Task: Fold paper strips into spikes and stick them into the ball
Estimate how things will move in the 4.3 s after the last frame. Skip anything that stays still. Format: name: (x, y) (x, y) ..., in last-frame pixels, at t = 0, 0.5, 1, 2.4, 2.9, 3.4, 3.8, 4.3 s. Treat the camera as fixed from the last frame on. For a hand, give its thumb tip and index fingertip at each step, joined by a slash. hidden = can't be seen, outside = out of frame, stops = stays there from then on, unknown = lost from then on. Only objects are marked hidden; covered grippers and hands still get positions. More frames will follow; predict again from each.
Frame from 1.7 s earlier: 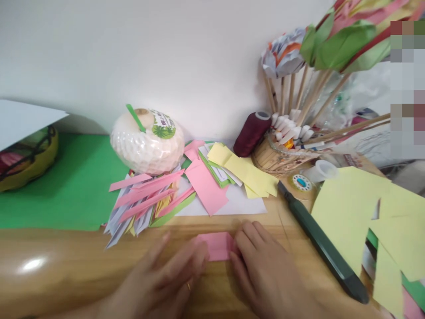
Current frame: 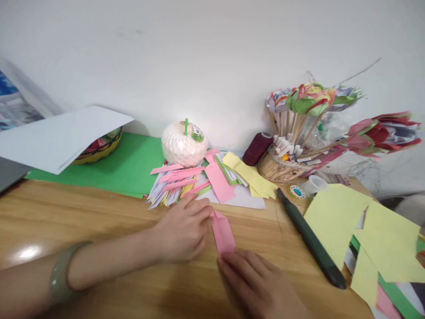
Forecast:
pink folded paper spike: (223, 234) (219, 226) (216, 226) (215, 222) stops
left hand: (209, 232)/(214, 219) (211, 215)/(215, 225) (196, 216)/(206, 225) (202, 222)/(203, 230) (200, 219)/(200, 229) (200, 219)/(200, 227) (199, 220)/(197, 227) (211, 225)/(217, 217)
right hand: (236, 285)/(216, 265) (236, 231)/(226, 227) (234, 224)/(228, 227) (230, 225)/(226, 230) (227, 222)/(228, 230) (228, 221)/(229, 231) (227, 222)/(228, 230) (228, 225)/(222, 221)

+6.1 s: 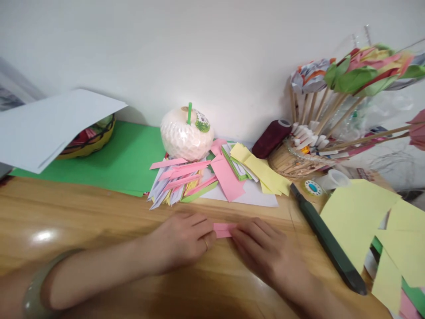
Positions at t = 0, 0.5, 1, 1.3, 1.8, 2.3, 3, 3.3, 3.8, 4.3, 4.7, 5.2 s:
pink folded paper spike: (223, 230) (221, 228) (221, 230) (220, 229) (226, 235) (228, 230) (233, 233) (230, 232) (181, 174) (181, 174) (206, 186) hidden
pink paper rectangle: (227, 178) (227, 178) (227, 178) (227, 178) (227, 178) (227, 178) (227, 178) (227, 178) (227, 178) (226, 178) (228, 171) (250, 204)
bunch of folded paper strips: (175, 183) (175, 183) (175, 183) (175, 183) (175, 183) (175, 183) (175, 183) (175, 183) (175, 183) (175, 183) (180, 179) (177, 171)
left hand: (211, 232)/(209, 238) (208, 221)/(207, 225) (210, 226)/(208, 227) (218, 231)/(222, 234) (225, 237)/(230, 242) (220, 225)/(220, 246) (211, 224)/(221, 232) (212, 227)/(219, 233) (156, 169)/(160, 157) (176, 236)/(192, 227) (201, 222)/(213, 210) (199, 191)/(202, 175)
right hand: (238, 240)/(229, 234) (236, 224)/(233, 230) (232, 229)/(228, 230) (237, 232)/(232, 238) (234, 242)/(225, 241) (241, 231)/(237, 246) (247, 233)/(248, 246) (252, 235)/(245, 245) (260, 214)/(252, 219) (233, 195)/(232, 185) (253, 195)/(235, 185) (280, 215)/(269, 207)

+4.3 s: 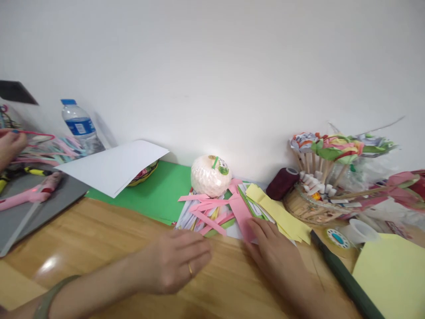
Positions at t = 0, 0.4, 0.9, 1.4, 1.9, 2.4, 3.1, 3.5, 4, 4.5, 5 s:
pink folded paper spike: (210, 222) (225, 222) hidden hidden hidden hidden hidden hidden hidden hidden hidden
pink paper rectangle: (242, 217) (244, 211) (267, 247) (262, 283) (262, 283) (262, 283) (262, 283) (262, 283) (262, 283) (253, 272) (261, 279)
bunch of folded paper strips: (201, 214) (200, 213) (197, 206) (210, 208) (201, 215) (200, 216) (199, 217) (200, 216) (205, 216) (196, 210) (196, 213)
narrow pink folded strip: (193, 198) (193, 198) (193, 198) (189, 197) (189, 199) (176, 204) (180, 215) (179, 215) (184, 209) stops
left hand: (202, 265)/(215, 259) (220, 260)/(230, 249) (218, 227)/(220, 212) (219, 230)/(224, 207) (188, 204)/(194, 196) (180, 200)/(181, 196) (177, 228)/(187, 208) (187, 245)/(190, 197) (185, 233)/(197, 219) (226, 244)/(226, 222) (235, 239)/(238, 228)
right hand: (250, 236)/(248, 224) (270, 238)/(252, 226) (297, 262)/(287, 253) (272, 252)/(260, 243) (225, 214)/(216, 202) (223, 211)/(214, 208) (207, 231)/(203, 219) (201, 246)/(205, 207) (245, 244)/(242, 232) (265, 276)/(252, 266) (267, 273)/(260, 262)

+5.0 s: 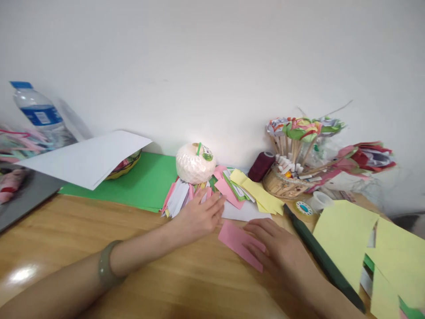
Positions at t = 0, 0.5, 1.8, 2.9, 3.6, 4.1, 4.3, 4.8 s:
pink paper rectangle: (242, 245) (230, 248) (235, 242) (234, 240) (234, 235) (235, 239) (235, 243) (236, 247)
left hand: (220, 217)/(223, 208) (224, 259)/(225, 253) (212, 236)/(214, 242) (220, 233)/(211, 242) (216, 245)/(224, 238) (216, 246)/(221, 239) (217, 249)/(221, 242) (220, 245)/(220, 248)
right hand: (246, 240)/(241, 233) (243, 264)/(235, 252) (253, 241)/(253, 241) (255, 238)/(250, 238) (228, 286)/(224, 246) (250, 236)/(246, 225) (249, 241)/(246, 245) (250, 246)/(247, 249)

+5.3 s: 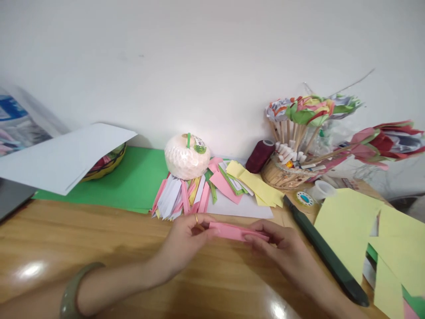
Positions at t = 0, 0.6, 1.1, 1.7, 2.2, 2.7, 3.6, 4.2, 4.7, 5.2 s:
pink paper rectangle: (234, 232) (234, 233) (233, 233) (236, 242) (233, 246) (234, 246) (231, 246) (227, 245) (248, 236) (246, 245)
left hand: (218, 230)/(220, 229) (213, 227)/(214, 230) (213, 228)/(213, 229) (214, 236)/(223, 243) (214, 253)/(217, 255) (219, 256)/(216, 256) (205, 260)/(217, 254) (188, 260)/(216, 258) (200, 271)/(214, 259) (237, 249)/(244, 230)
right hand: (244, 232)/(248, 245) (251, 229)/(251, 241) (254, 230)/(254, 241) (259, 241)/(258, 246) (257, 243)/(252, 251) (259, 251)/(249, 257) (252, 281)/(242, 241) (228, 293)/(228, 242) (260, 249)/(247, 237) (241, 225)/(235, 209)

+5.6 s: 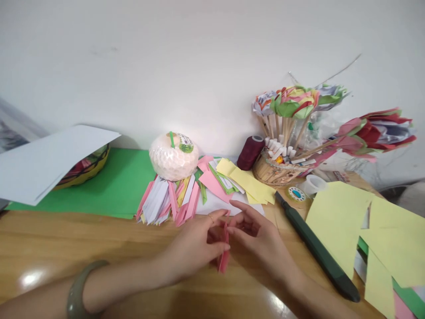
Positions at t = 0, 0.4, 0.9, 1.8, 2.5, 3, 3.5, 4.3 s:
pink paper rectangle: (224, 247) (223, 236) (223, 227) (222, 230) (223, 227) (223, 226) (220, 236) (227, 263)
left hand: (225, 244)/(233, 214) (220, 231)/(229, 209) (209, 230)/(220, 217) (199, 251)/(204, 253) (200, 255)/(209, 247) (199, 257)/(211, 244) (200, 243)/(206, 237) (210, 242)/(215, 238)
right hand: (228, 223)/(226, 203) (229, 252)/(220, 246) (225, 249)/(219, 244) (221, 237)/(217, 247) (221, 236)/(219, 247) (222, 238)/(217, 244) (226, 261)/(210, 245) (225, 230)/(225, 236)

